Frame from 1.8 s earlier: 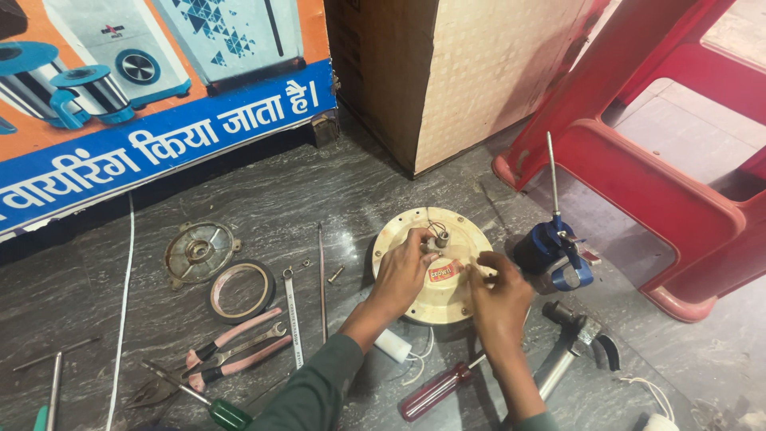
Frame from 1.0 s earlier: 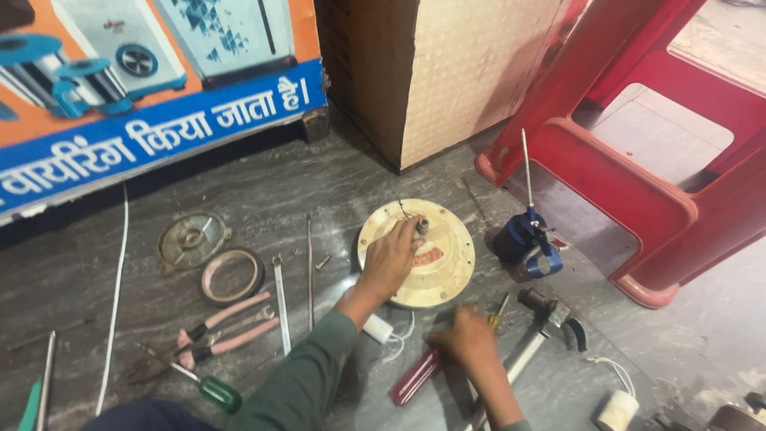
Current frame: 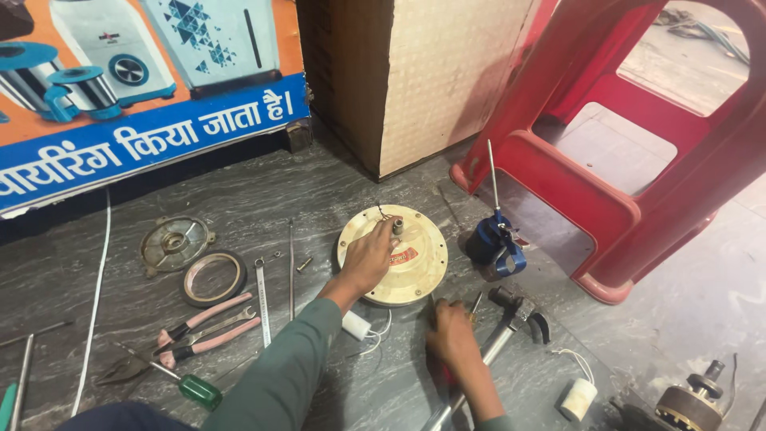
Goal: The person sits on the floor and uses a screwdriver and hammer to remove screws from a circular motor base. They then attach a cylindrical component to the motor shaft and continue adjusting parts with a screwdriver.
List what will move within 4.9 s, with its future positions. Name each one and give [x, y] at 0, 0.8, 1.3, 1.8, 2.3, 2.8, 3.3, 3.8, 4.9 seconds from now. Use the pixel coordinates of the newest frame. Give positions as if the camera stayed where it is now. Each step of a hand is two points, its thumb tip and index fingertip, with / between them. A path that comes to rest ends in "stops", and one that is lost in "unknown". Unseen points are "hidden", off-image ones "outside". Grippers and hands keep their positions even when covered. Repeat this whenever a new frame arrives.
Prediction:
red-handled screwdriver: [445, 359] [445, 299] [443, 300] [440, 299] [440, 300] [438, 299] [426, 304] stops
left hand: [394, 241]/[397, 218] [397, 239]/[400, 214] [396, 237]/[400, 214] [397, 237]/[397, 214] [398, 238]/[399, 215] [397, 239]/[399, 216] [398, 245]/[399, 213] [411, 244]/[399, 213] [430, 256]/[382, 203]
right hand: [429, 328]/[440, 307] [440, 305]/[444, 287] [433, 301]/[442, 283] [433, 301]/[442, 283] [435, 301]/[446, 280] [433, 300]/[442, 284] [433, 286]/[416, 290] [432, 296]/[424, 298] [419, 298]/[431, 299]

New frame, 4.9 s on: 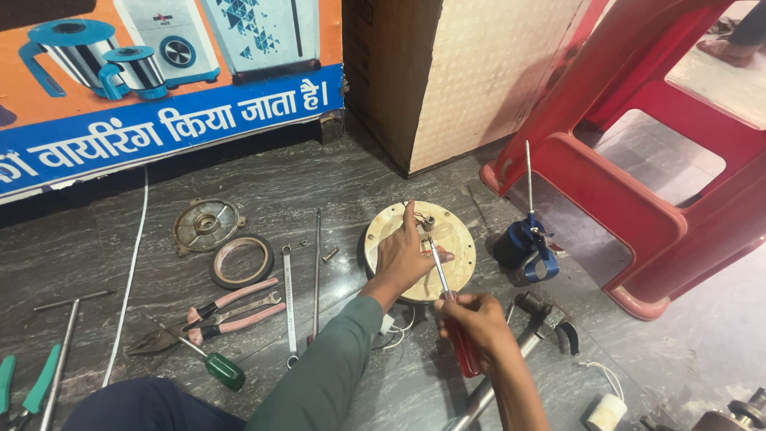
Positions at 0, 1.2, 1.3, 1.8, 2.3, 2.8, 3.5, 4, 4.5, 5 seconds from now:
red-handled screwdriver: [451, 306] [452, 303] [451, 303] [455, 302] [463, 298] [457, 297] [459, 291] [460, 289] [446, 289] [439, 288]
left hand: [452, 256]/[407, 200] [447, 251]/[401, 198] [446, 251]/[401, 198] [446, 252]/[409, 198] [441, 250]/[407, 198] [441, 248]/[412, 199] [434, 246]/[405, 196] [431, 235]/[411, 196] [425, 235]/[405, 196] [430, 243]/[401, 197]
right hand: [439, 298]/[450, 299] [443, 294]/[460, 290] [448, 291]/[453, 290] [443, 299]/[461, 290] [448, 301]/[467, 292] [455, 291]/[454, 296] [449, 295]/[451, 283] [457, 297]/[468, 288] [443, 312]/[453, 292] [450, 285]/[438, 297]

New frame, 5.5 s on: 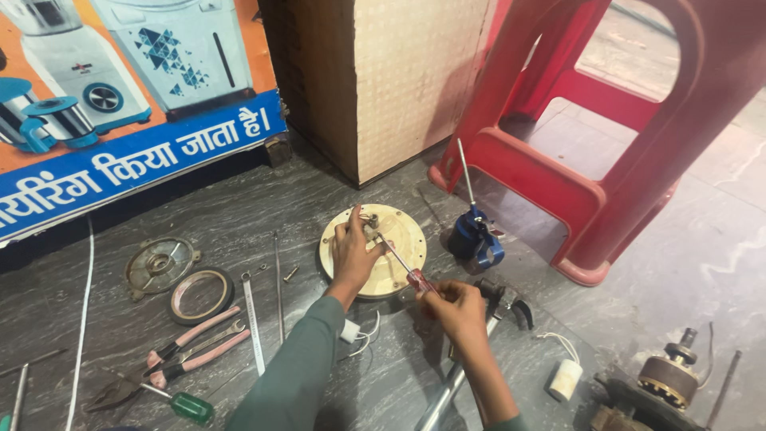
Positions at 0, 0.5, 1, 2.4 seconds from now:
red-handled screwdriver: [416, 279] [405, 279] stops
left hand: [393, 247]/[357, 206] [381, 244]/[352, 203] [375, 243]/[357, 202] [371, 242]/[357, 217]
right hand: [425, 296]/[427, 295] [412, 291]/[418, 295] [393, 295]/[400, 291] [409, 296]/[416, 281]

